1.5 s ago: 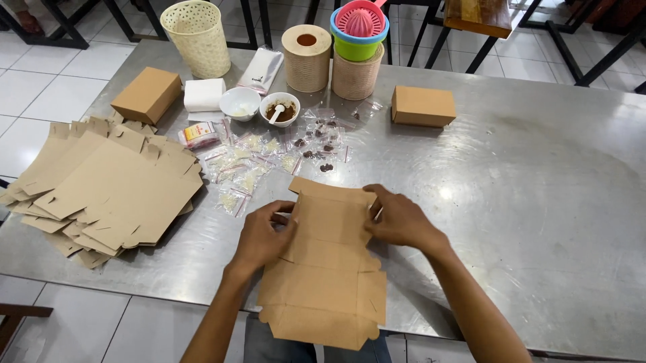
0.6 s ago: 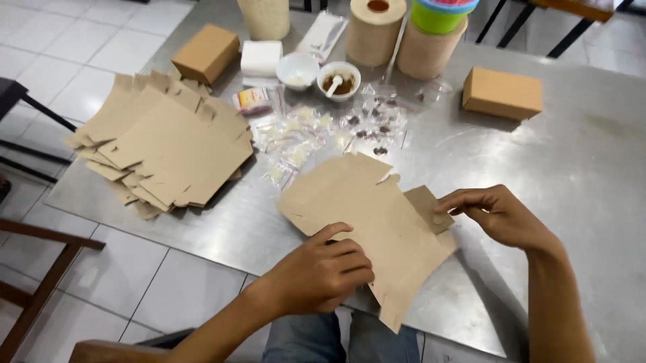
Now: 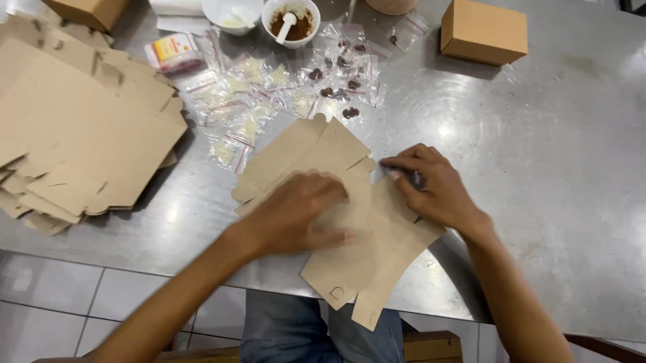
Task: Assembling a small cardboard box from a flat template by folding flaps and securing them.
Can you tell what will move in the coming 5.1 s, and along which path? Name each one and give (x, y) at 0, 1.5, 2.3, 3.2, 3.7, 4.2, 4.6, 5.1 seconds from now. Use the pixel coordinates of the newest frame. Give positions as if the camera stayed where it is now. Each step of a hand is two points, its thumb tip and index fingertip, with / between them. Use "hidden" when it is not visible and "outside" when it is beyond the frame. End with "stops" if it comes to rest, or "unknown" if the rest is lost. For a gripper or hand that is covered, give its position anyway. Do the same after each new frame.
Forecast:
left hand: (349, 238)/(348, 201) (354, 200)/(346, 122) (354, 195)/(348, 123) (355, 202)/(346, 128) stops
right hand: (394, 175)/(383, 162) (364, 202)/(352, 142) (357, 188)/(354, 139) (356, 195)/(355, 141) (358, 195)/(353, 140) (369, 208)/(356, 143) (361, 199)/(357, 141) (356, 185)/(356, 141)

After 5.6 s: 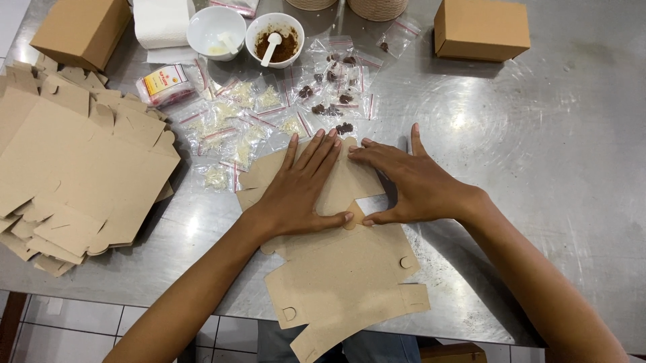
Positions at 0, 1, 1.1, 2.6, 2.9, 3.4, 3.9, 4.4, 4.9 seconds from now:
left hand: (353, 219)/(341, 146) (328, 194)/(335, 145) (293, 195)/(308, 170) (281, 227)/(269, 215) (282, 235)/(272, 215) (287, 258)/(272, 214) (283, 233)/(271, 213) (287, 254)/(274, 212) (285, 247)/(273, 213)
right hand: (364, 227)/(352, 158) (356, 208)/(360, 182) (359, 218)/(357, 184) (342, 236)/(297, 238) stops

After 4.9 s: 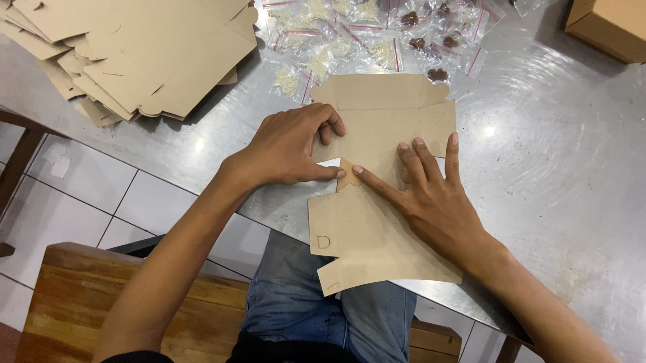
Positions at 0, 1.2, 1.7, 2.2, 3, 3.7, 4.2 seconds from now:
left hand: (339, 177)/(337, 138) (337, 190)/(339, 138) (338, 174)/(338, 137) (340, 164)/(338, 137) (339, 181)/(339, 138) (339, 172)/(338, 137) (338, 191)/(339, 137)

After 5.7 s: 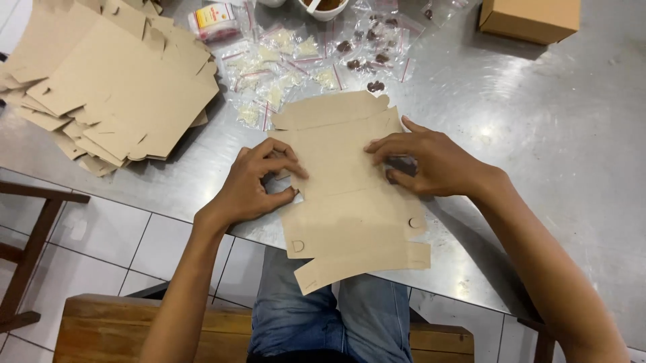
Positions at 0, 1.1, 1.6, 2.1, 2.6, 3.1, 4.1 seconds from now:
brown cardboard box template: (345, 187) (359, 174) (362, 171) stops
left hand: (295, 192)/(304, 176) (288, 174)/(280, 158) (387, 179)/(370, 157) (381, 162)/(365, 152) stops
right hand: (393, 174)/(372, 165) (408, 166)/(422, 161) (401, 162)/(397, 158) (397, 171)/(405, 140) (396, 152)/(404, 135) (399, 163)/(403, 136) (395, 155)/(402, 132)

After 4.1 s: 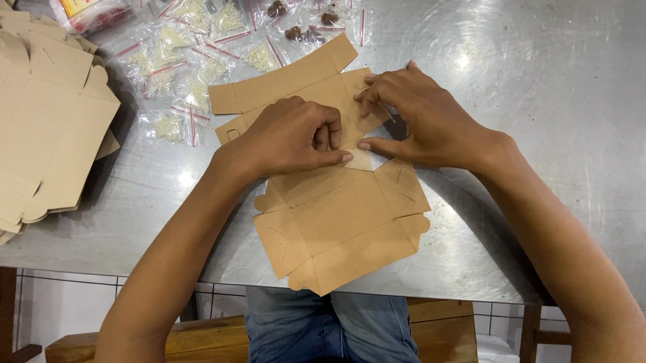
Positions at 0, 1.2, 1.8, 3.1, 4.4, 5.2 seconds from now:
brown cardboard box template: (323, 171) (323, 171) (323, 171) (323, 170) (311, 181) (317, 174)
left hand: (348, 160)/(329, 149) (346, 160)/(329, 148) (347, 160)/(330, 148) (347, 159)/(330, 147) (262, 214)/(245, 190) (260, 181)/(257, 149)
right hand: (363, 149)/(368, 118) (371, 177)/(364, 118) (366, 151)/(364, 115) (372, 171)/(361, 113) (331, 168)/(298, 166) (338, 169)/(305, 175)

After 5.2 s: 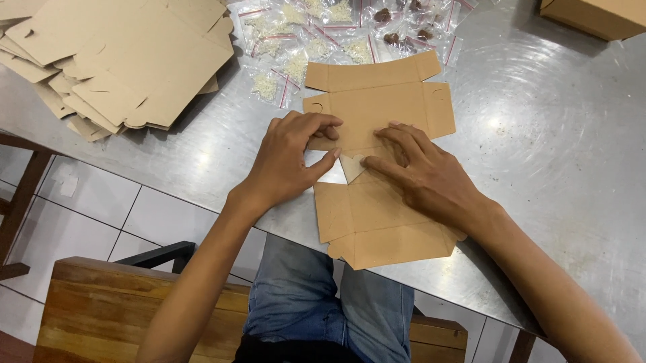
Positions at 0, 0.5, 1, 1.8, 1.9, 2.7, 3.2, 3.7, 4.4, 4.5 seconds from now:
brown cardboard box template: (382, 161) (382, 162) (381, 161) (381, 161) (381, 162) (381, 161) (381, 162) (386, 164) (417, 140) (405, 131)
left hand: (333, 153)/(340, 124) (346, 172)/(345, 122) (347, 170)/(343, 120) (346, 162)/(343, 118) (345, 165)/(344, 117) (346, 167)/(345, 121) (339, 156)/(348, 124) (340, 182)/(348, 167) (338, 140)/(322, 134) (349, 136)/(329, 132)
right hand: (398, 164)/(367, 161) (403, 159)/(368, 161) (397, 162)/(368, 162) (401, 160)/(368, 160) (403, 160)/(368, 161) (403, 159)/(368, 162) (403, 160)/(368, 161) (443, 156)/(420, 147) (482, 127)/(488, 131) (457, 133)/(466, 127)

